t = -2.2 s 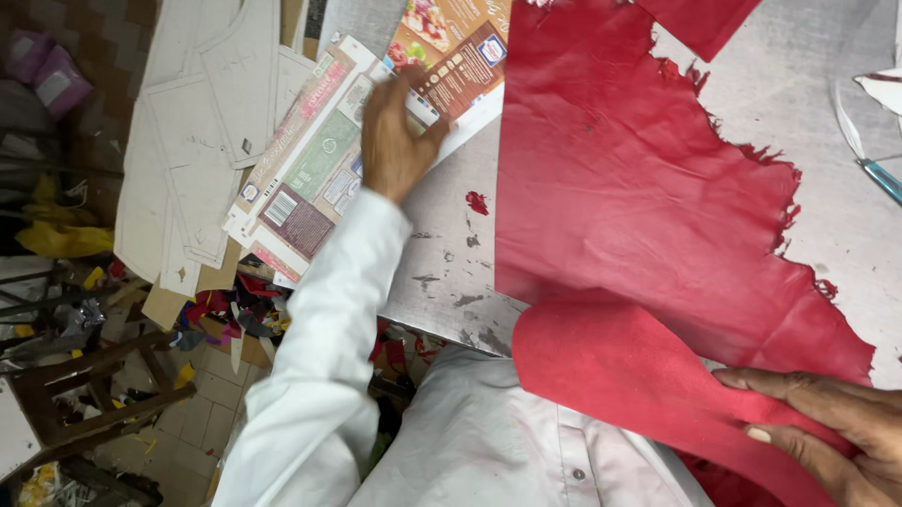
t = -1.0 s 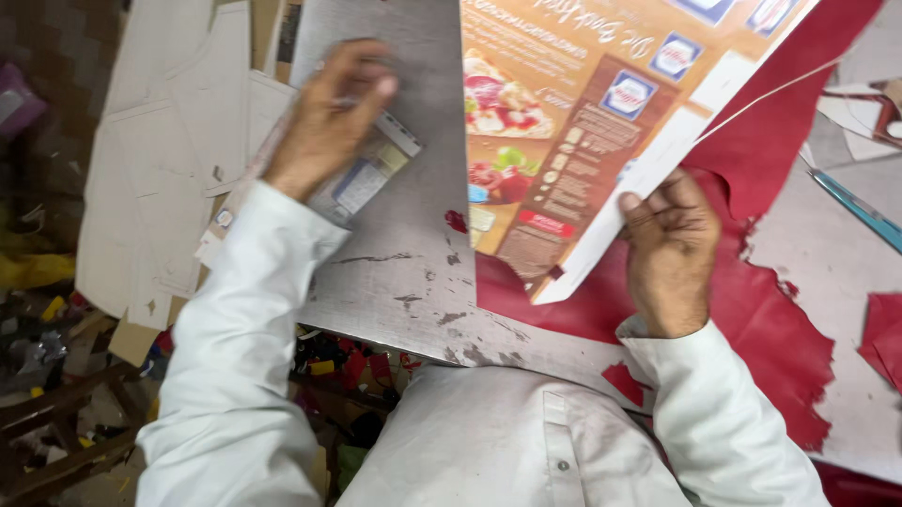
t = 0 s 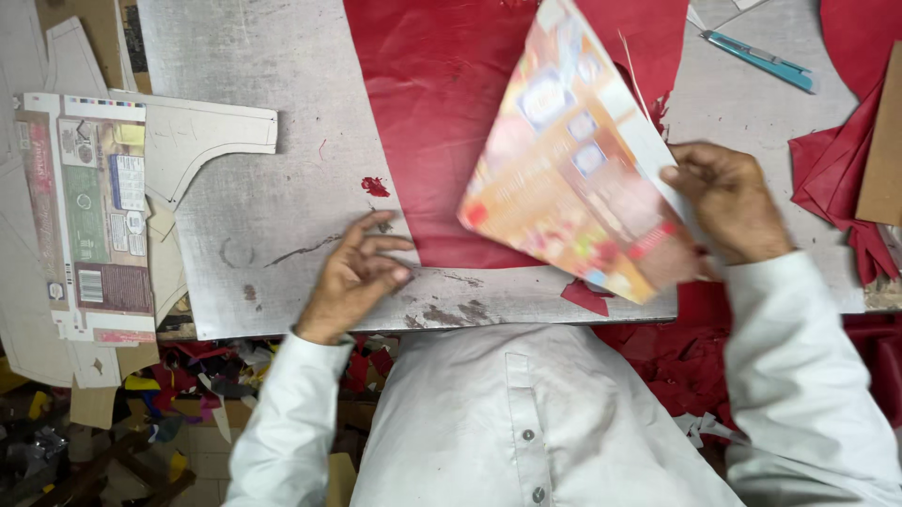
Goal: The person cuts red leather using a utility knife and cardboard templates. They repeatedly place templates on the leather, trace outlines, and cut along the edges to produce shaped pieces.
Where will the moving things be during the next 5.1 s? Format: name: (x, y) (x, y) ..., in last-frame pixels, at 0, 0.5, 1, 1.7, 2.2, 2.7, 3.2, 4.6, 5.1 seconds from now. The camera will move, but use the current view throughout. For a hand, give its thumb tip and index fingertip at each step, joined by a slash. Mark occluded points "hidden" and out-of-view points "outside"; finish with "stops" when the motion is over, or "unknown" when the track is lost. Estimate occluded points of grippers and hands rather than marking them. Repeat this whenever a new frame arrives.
orange pizza-box cardboard template: (578, 162) (461, 190) (557, 190) (559, 179) (558, 186) (566, 181) (559, 179) (567, 181) (570, 188)
curved cut piece of red leather: (641, 35) (641, 35) (641, 35) (641, 35) (641, 35) (641, 35) (641, 35) (641, 35) outside
left hand: (406, 267)/(392, 211) (357, 281)/(356, 255) (437, 275)/(413, 246) (433, 267)/(401, 232) (431, 270)/(426, 242) (475, 251)/(479, 228) (559, 186)/(636, 167) (554, 192)/(643, 165) (563, 198)/(646, 163)
right hand: (672, 173)/(662, 169) (587, 236)/(604, 201) (693, 219)/(697, 211) (681, 221)/(690, 206) (672, 257)/(677, 233) (689, 211)/(711, 188) (646, 148)/(678, 129) unknown

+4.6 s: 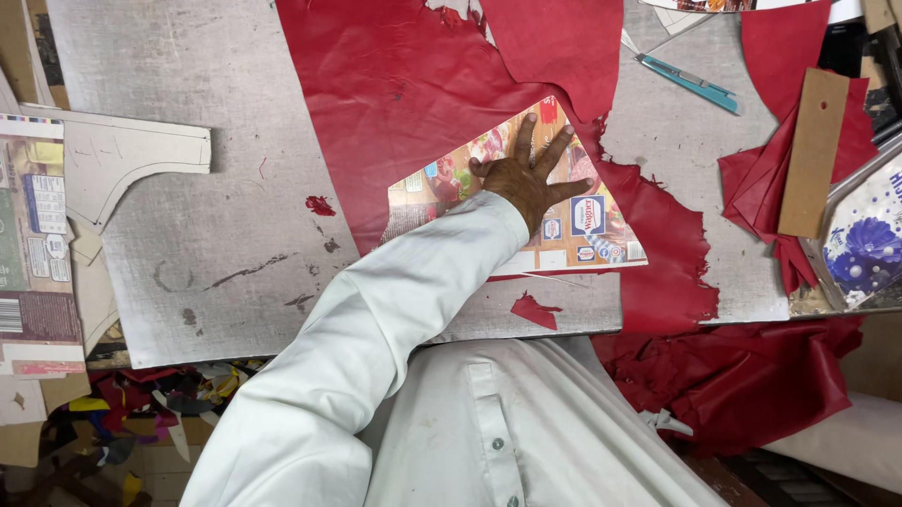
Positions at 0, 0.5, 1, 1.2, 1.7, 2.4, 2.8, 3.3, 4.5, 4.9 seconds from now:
curved cut piece of red leather: (557, 42) (542, 28) outside (634, 28) stops
left hand: (506, 208)/(590, 182) (515, 214)/(593, 181) (524, 231)/(592, 183) (526, 222)/(593, 180) (526, 238)/(592, 183) (518, 214)/(581, 184) (402, 292)/(382, 253) (400, 286)/(324, 238) (404, 289)/(364, 234) (403, 291)/(376, 244)

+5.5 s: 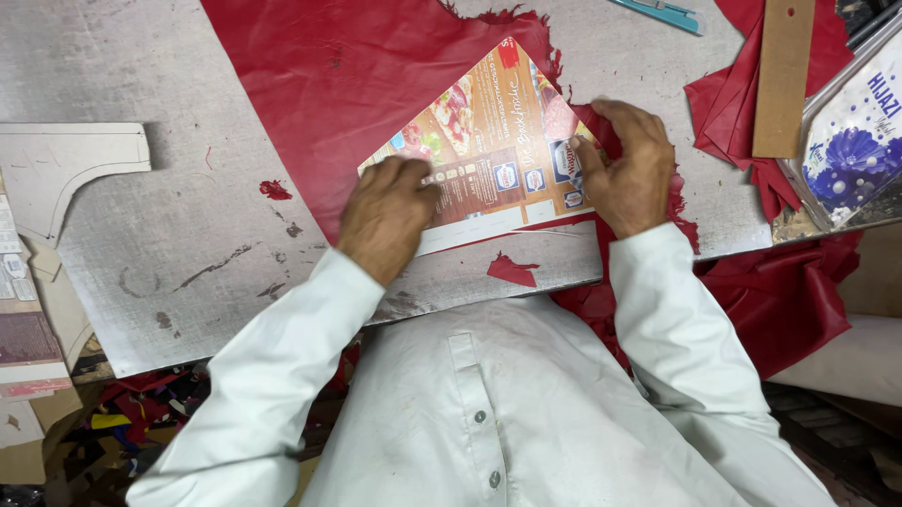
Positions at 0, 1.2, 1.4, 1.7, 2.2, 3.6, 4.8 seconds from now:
left hand: (424, 209)/(428, 197) (374, 264)/(352, 229) (372, 265)/(350, 231) (372, 266)/(351, 230) (372, 267)/(351, 229) (372, 267)/(285, 222) (353, 251)/(304, 242)
right hand: (576, 145)/(596, 108) (578, 216)/(593, 180) (576, 216)/(593, 180) (579, 211)/(596, 175) (569, 223)/(595, 171) (380, 271)/(342, 219) (386, 296)/(369, 225)

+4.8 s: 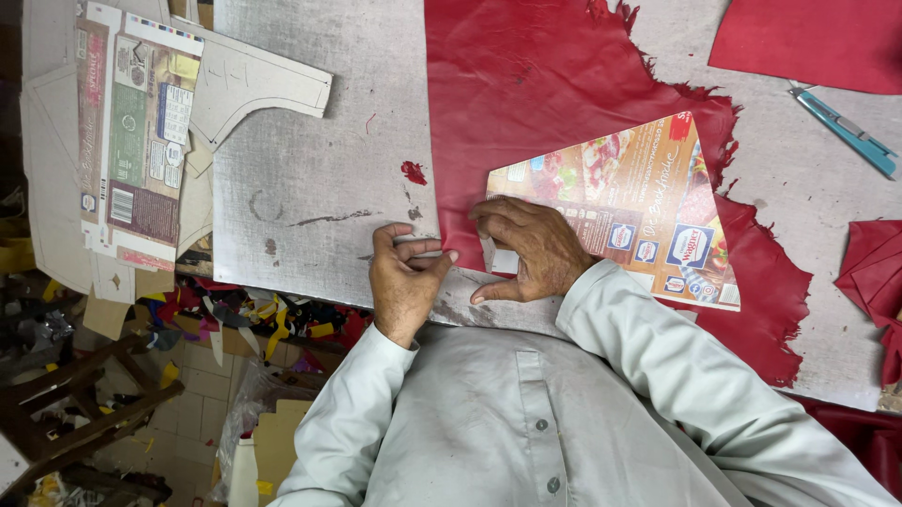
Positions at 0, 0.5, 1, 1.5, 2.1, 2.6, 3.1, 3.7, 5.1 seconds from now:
orange pizza-box cardboard template: (627, 211) (618, 210) (616, 211) (602, 211) (596, 213) (598, 215) (598, 213) (597, 212) (590, 212)
left hand: (454, 251)/(412, 225) (444, 259)/(412, 242) (458, 275)/(454, 250) (454, 270)/(448, 247) stops
right hand: (476, 308)/(486, 237) (473, 292)/(461, 244) (487, 289)/(477, 252) (705, 315)/(726, 295) (719, 313)/(719, 302) (682, 321)/(705, 300) (627, 311)/(637, 298) (624, 302)/(632, 293) (679, 308)/(686, 285)

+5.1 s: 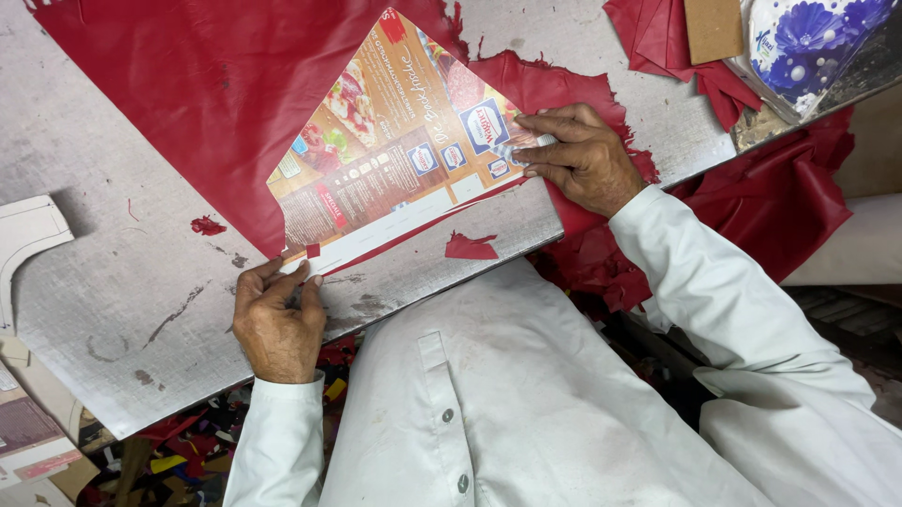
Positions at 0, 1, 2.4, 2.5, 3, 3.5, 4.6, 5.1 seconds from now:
orange pizza-box cardboard template: (388, 148) (394, 147) (401, 139) (400, 137) (399, 138) (398, 142) (405, 141) (410, 140)
left hand: (314, 283)/(302, 264) (317, 280)/(305, 267) (403, 169)/(476, 137) (408, 165)/(464, 135) (313, 284)/(305, 272) (317, 275)/(223, 269) (353, 266)/(345, 232) (374, 267)/(359, 217)
right hand: (525, 177)/(512, 153) (542, 166)/(527, 153) (481, 63)/(482, 53) (500, 135)/(496, 105) (526, 170)/(517, 140) (530, 170)/(524, 136) (530, 160)/(521, 134) unknown

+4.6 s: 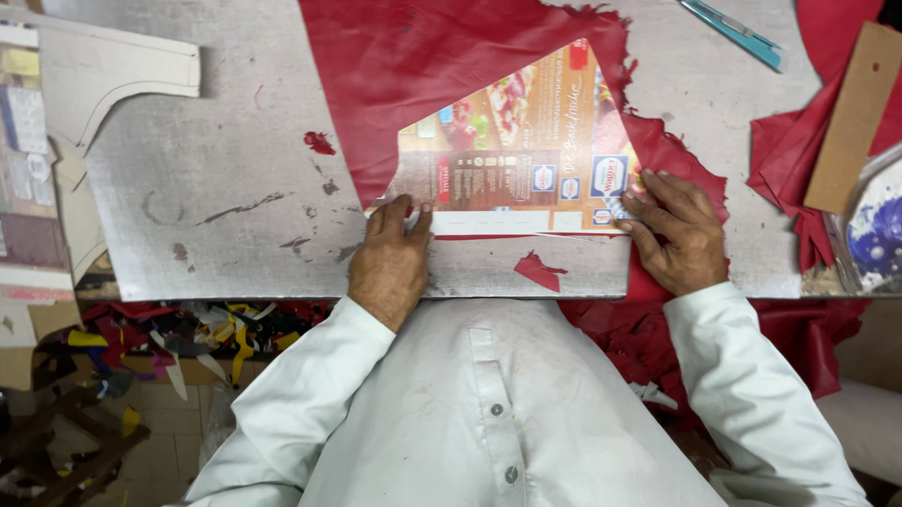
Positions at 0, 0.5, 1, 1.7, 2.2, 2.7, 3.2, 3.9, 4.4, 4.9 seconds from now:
orange pizza-box cardboard template: (524, 155) (530, 156) (528, 155) (507, 127) (510, 134) (502, 164) (505, 158) (523, 161) (531, 158) (516, 152)
teal utility knife: (733, 32) (733, 32) (714, 70) (450, 166) (463, 150) (463, 85) (456, 55) (492, 111) (663, 33) (617, 81)
left hand: (419, 242)/(427, 208) (434, 251)/(444, 201) (443, 240)/(440, 211) (440, 246)/(440, 225) (438, 248)/(437, 217) (438, 247)/(437, 220) (444, 235)/(438, 178) (436, 230)/(441, 169) (438, 241)/(438, 170) (614, 226)/(589, 103)

